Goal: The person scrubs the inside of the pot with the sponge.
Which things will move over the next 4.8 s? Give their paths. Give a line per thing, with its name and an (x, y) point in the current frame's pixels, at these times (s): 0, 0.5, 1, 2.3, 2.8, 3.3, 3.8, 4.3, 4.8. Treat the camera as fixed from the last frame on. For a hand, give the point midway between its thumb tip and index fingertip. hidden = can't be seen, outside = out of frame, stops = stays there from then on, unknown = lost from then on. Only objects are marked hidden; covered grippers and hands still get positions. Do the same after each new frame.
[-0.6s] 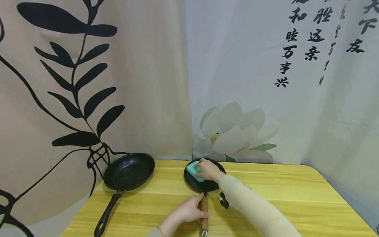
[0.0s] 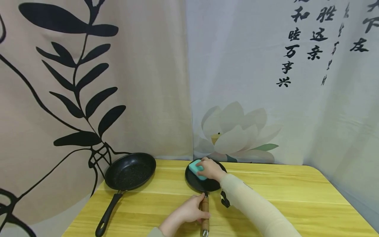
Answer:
teal sponge: (197, 169) (199, 168) (202, 168) (206, 173) (207, 175) (208, 176) (213, 172) (217, 170) (227, 171)
flat black pan with wooden handle: (206, 176) (206, 177) (206, 177) (207, 177) (207, 177) (207, 177) (208, 177) (208, 177) (217, 179)
left hand: (204, 203) (204, 203) (204, 203) (205, 204) (205, 204) (205, 204) (205, 204) (206, 204) (214, 207)
right hand: (193, 170) (194, 169) (198, 168) (201, 174) (202, 177) (204, 178) (209, 171) (214, 167) (224, 168)

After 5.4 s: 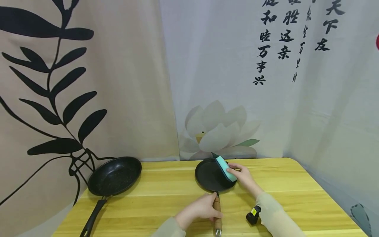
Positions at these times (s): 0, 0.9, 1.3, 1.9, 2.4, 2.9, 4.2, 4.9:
teal sponge: (225, 169) (249, 166) (252, 165) (246, 155) (214, 155) (198, 159) (155, 172) (158, 175)
flat black pan with wooden handle: (216, 176) (238, 174) stops
deep frying pan with black handle: (114, 177) (114, 177) (114, 177) (114, 177) (114, 177) (114, 177) (114, 177) (129, 179)
left hand: (216, 203) (241, 200) (244, 199) (226, 184) (199, 188) (168, 193) (98, 205) (113, 209)
right hand: (224, 166) (248, 162) (251, 162) (246, 152) (213, 152) (196, 156) (153, 172) (155, 175)

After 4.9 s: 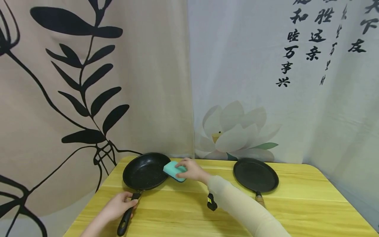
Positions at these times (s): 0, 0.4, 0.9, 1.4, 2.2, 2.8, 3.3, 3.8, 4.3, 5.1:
teal sponge: (175, 171) (178, 172) (185, 173) (197, 174) (219, 174) (224, 173) (222, 175) (222, 176) (221, 178) (221, 181)
deep frying pan with black handle: (147, 172) (153, 173) (162, 174) (173, 175) (196, 175) (205, 173) (205, 173) stops
left hand: (132, 200) (138, 201) (148, 203) (161, 204) (187, 204) (197, 201) (197, 200) (200, 202) (204, 202) (206, 204)
right hand: (172, 171) (175, 173) (182, 175) (194, 176) (216, 176) (221, 175) (219, 175) (218, 176) stops

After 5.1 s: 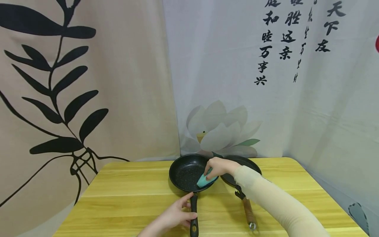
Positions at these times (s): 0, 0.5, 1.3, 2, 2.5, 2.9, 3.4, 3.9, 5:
teal sponge: (207, 180) (206, 181) (204, 183) (199, 184) (194, 183) (190, 181) (185, 178) (182, 175) (180, 170)
right hand: (202, 178) (200, 180) (196, 182) (190, 181) (184, 179) (181, 177) (177, 174) (174, 171) (172, 166)

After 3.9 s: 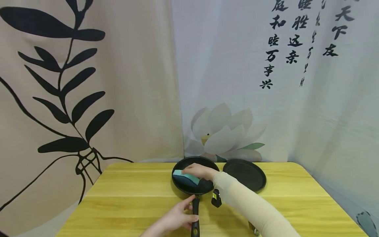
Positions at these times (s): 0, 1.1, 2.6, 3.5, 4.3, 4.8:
teal sponge: (186, 178) (183, 172) (188, 168) (199, 167) (208, 173) (211, 176)
right hand: (178, 173) (176, 168) (185, 172) (196, 170) (201, 172) (203, 175)

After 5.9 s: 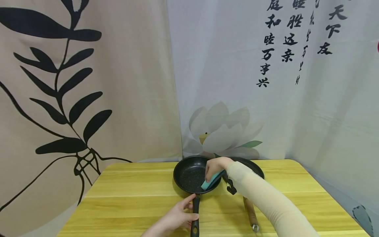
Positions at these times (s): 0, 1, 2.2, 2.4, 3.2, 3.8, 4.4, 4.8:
teal sponge: (212, 180) (209, 183) (204, 183) (202, 183) (195, 182) (193, 181) (190, 182) (189, 180)
right hand: (202, 181) (198, 182) (193, 181) (191, 181) (183, 179) (183, 178) (180, 182) (180, 181)

